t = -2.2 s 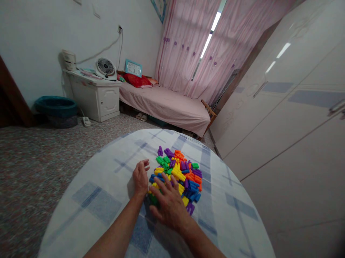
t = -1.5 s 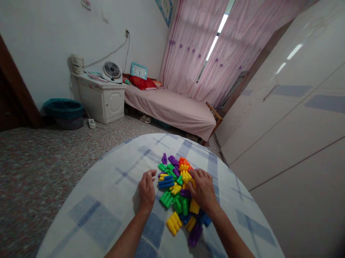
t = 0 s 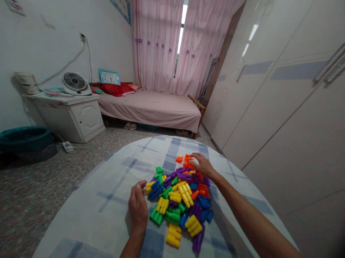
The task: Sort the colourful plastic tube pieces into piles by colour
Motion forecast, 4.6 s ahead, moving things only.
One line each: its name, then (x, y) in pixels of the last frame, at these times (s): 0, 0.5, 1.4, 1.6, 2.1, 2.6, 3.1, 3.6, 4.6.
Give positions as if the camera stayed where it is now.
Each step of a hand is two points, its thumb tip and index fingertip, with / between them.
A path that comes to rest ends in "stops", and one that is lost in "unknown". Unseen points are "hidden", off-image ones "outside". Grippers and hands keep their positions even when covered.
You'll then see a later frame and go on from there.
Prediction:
orange tube piece: hidden hidden hidden hidden (198, 185) (200, 184) (234, 201) (241, 208) (241, 208)
orange tube piece: hidden hidden hidden hidden hidden hidden (205, 197) (205, 197) (203, 207)
right hand: (191, 162)/(189, 158) (174, 166)/(175, 166) (209, 177)/(204, 173) (196, 176)/(192, 172) (213, 205)/(210, 196) (196, 186)/(199, 178) (232, 204)/(228, 195) (214, 203)/(211, 189) (200, 209)/(200, 200)

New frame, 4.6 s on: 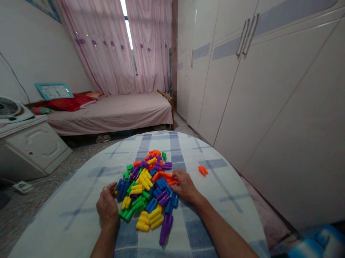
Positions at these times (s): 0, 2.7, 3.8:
orange tube piece: (173, 182) (183, 176) (184, 177)
left hand: (104, 189)/(116, 184) (105, 191)/(114, 185) (113, 189)/(114, 184)
right hand: (171, 185)/(170, 178) (182, 176)/(179, 174) (182, 177)/(179, 172)

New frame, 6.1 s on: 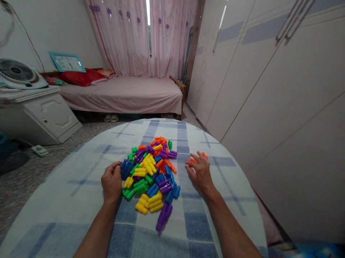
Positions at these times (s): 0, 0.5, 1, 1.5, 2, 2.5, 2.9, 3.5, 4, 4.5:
orange tube piece: (170, 166) (170, 166) (172, 164) (190, 154) (195, 157) (192, 157) stops
purple tube piece: hidden hidden hidden hidden (168, 160) (172, 156) (173, 154) (199, 145) (148, 162) (145, 165)
orange tube piece: hidden hidden hidden hidden hidden hidden (169, 153) (204, 151) (157, 163) (157, 165)
left hand: (118, 167)/(121, 163) (118, 167)/(122, 163) (119, 167)/(123, 163) (119, 167)/(122, 163) (119, 167)/(122, 163) (119, 166)/(123, 163) (119, 166)/(123, 163) (119, 166)/(123, 163) (139, 170)/(135, 159) (140, 169)/(143, 163)
right hand: (190, 166)/(187, 163) (176, 175)/(172, 175) (181, 171)/(177, 168) (193, 164)/(190, 157) (197, 164)/(193, 158) (170, 154)/(171, 153) (171, 154)/(171, 153) (204, 151)/(204, 149) (158, 166)/(156, 160) (160, 166)/(156, 162)

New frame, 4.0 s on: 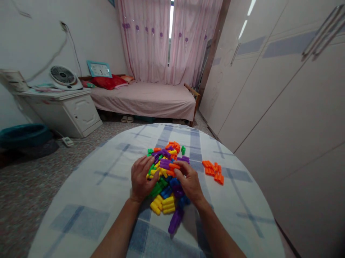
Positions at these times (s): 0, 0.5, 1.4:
purple tube piece: (165, 164) (161, 167) (133, 162)
orange tube piece: (174, 167) (174, 169) (207, 164)
left hand: (156, 171)/(154, 160) (157, 171)/(160, 165) (134, 165)/(132, 160)
right hand: (175, 170)/(173, 164) (177, 170)/(173, 166) (213, 164)/(211, 161)

